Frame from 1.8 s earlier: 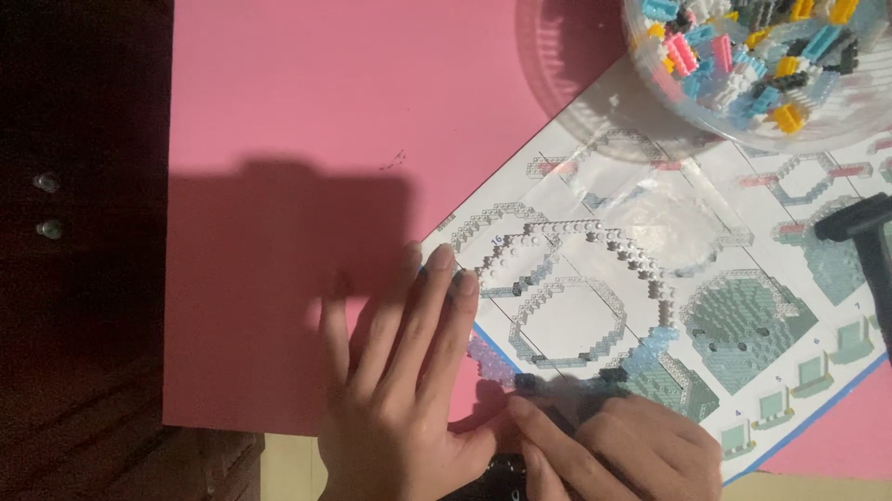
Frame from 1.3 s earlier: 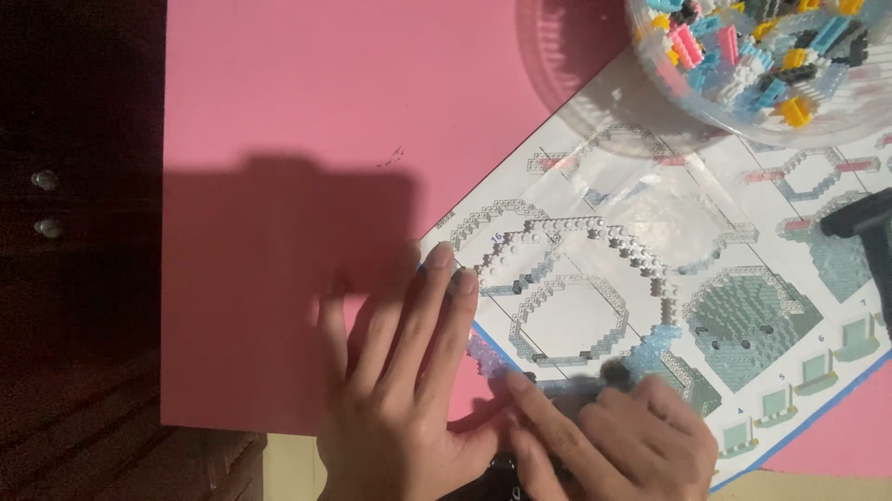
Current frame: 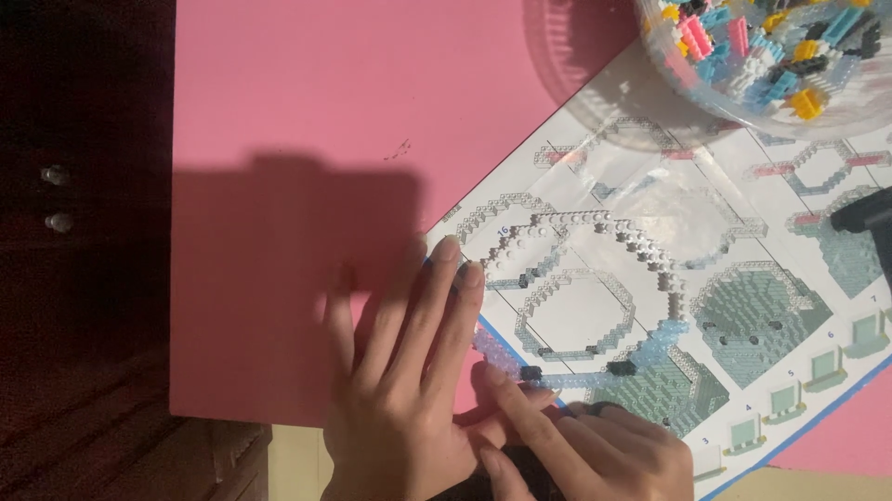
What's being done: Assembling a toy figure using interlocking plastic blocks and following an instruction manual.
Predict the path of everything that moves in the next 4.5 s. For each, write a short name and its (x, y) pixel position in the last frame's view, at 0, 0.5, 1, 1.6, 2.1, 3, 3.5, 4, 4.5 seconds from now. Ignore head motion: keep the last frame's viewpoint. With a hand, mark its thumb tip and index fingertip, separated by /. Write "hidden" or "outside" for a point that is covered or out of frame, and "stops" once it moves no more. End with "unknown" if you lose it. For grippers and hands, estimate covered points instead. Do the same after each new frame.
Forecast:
left hand: (548, 364)/(477, 268) (510, 377)/(476, 269) (522, 364)/(475, 269) (558, 386)/(474, 268) (519, 365)/(472, 276) (548, 378)/(470, 276) (519, 378)/(471, 273) (526, 377)/(473, 268) (556, 452)/(484, 369)
right hand: (495, 431)/(496, 368) (509, 428)/(513, 365) (491, 427)/(499, 367) (576, 421)/(559, 393) (527, 419)/(511, 386) (503, 419)/(484, 382) (542, 414)/(535, 378) (557, 399)/(549, 363) (634, 435)/(614, 403)

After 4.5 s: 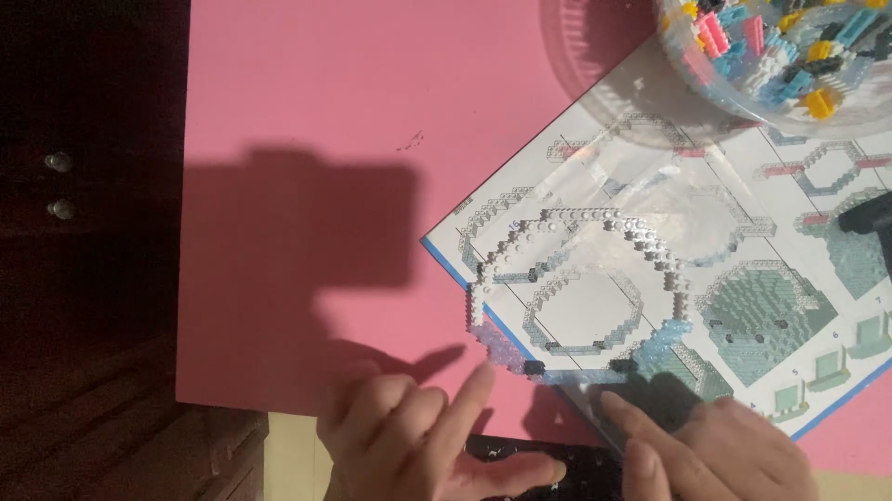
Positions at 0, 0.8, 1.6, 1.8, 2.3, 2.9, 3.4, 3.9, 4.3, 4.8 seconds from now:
left hand: (560, 448)/(489, 363) (559, 454)/(528, 376) (558, 453)/(513, 370) (547, 441)/(502, 360) (536, 429)/(504, 359) (532, 420)/(505, 358) (527, 406)/(497, 352) (529, 407)/(494, 344) (520, 397)/(491, 335) (516, 385)/(476, 326)
right hand: (638, 432)/(618, 400) (587, 413)/(564, 367) (568, 419)/(553, 358) (564, 422)/(550, 356) (565, 415)/(551, 353) (558, 414)/(548, 346) (559, 408)/(548, 345) (555, 408)/(550, 346) (553, 409)/(545, 340) (566, 421)/(540, 324)

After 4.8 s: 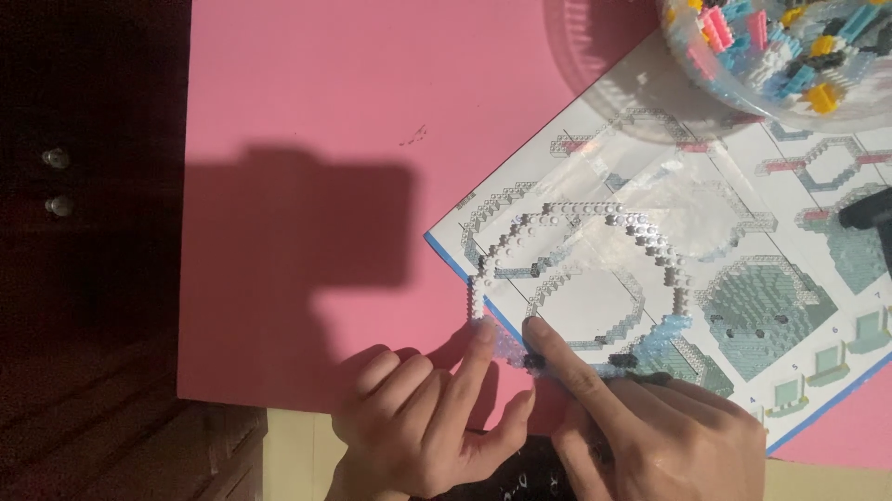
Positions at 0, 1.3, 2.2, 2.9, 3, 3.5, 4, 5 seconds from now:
white and blue block ring: (580, 289) (578, 292) (564, 291) (555, 293) (555, 293) (554, 291) (554, 291) (545, 291)
left hand: (517, 378)/(476, 319) (585, 416)/(548, 338) (607, 425)/(590, 349) (600, 423)/(596, 342) (603, 422)/(600, 337) (599, 420)/(597, 337) (600, 421)/(598, 337) (591, 417)/(592, 333)
right hand: (566, 415)/(541, 317) (643, 408)/(637, 382) (634, 403)/(625, 376) (635, 396)/(627, 374) (647, 390)/(638, 366) (648, 385)/(638, 363) (649, 384)/(643, 358) (657, 377)/(655, 347)

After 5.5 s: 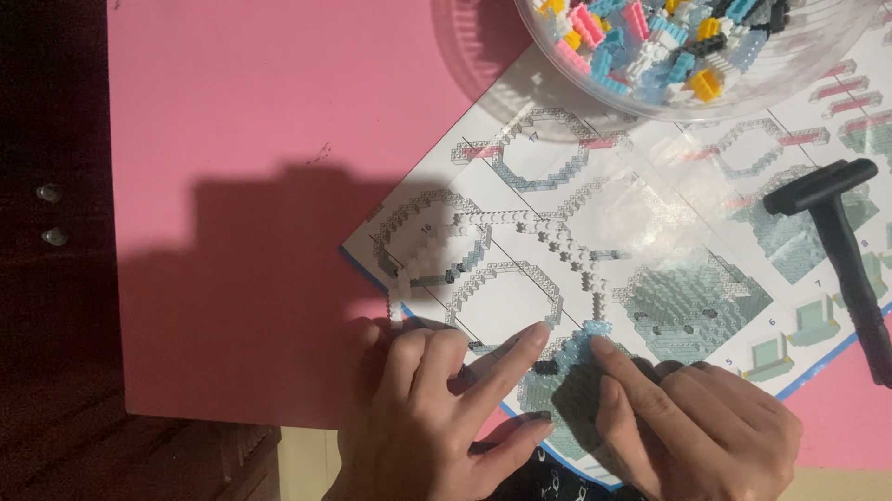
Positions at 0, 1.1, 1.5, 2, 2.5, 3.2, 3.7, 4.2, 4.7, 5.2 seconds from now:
black toy hammer: (840, 246) (840, 246) (840, 246) (840, 246) (840, 246) (840, 246) (840, 246) (840, 246) outside (672, 247)
white and blue block ring: (498, 294) (498, 294) (565, 317) stops
left hand: (545, 426)/(541, 335) (540, 419)/(546, 327) (568, 451)/(543, 346) (605, 371)/(473, 211) (540, 340)/(486, 229) (448, 337)/(454, 283) (449, 346)/(475, 298) (525, 437)/(458, 281) (540, 417)/(472, 265) (542, 418)/(465, 248)
right hand: (612, 371)/(606, 345) (620, 365)/(613, 334) (609, 359)/(628, 308) (759, 428)/(844, 325) (505, 405)/(543, 239) (510, 374)/(579, 279) (527, 390)/(604, 285) (848, 358)/outside outside (715, 344)/(734, 325)

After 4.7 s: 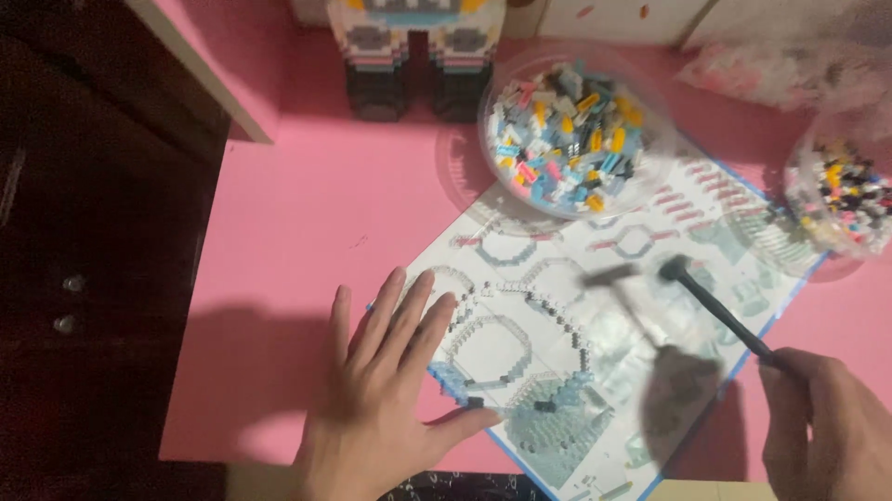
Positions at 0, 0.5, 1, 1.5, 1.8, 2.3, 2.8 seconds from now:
black toy hammer: (721, 313) (578, 313) (551, 317) (531, 340) (506, 361) (520, 394) (522, 413)
left hand: (499, 421)/(450, 300) (500, 412)/(445, 290) (499, 413)/(447, 286) (500, 410)/(428, 292) (502, 407)/(425, 282) (497, 415)/(453, 283) (509, 432)/(452, 287)
right hand: (773, 374)/(779, 366) (613, 371)/(621, 356) (595, 369)/(598, 356) (574, 386)/(577, 388) (551, 414)/(556, 397) (557, 454)/(573, 429) (565, 461)/(578, 443)

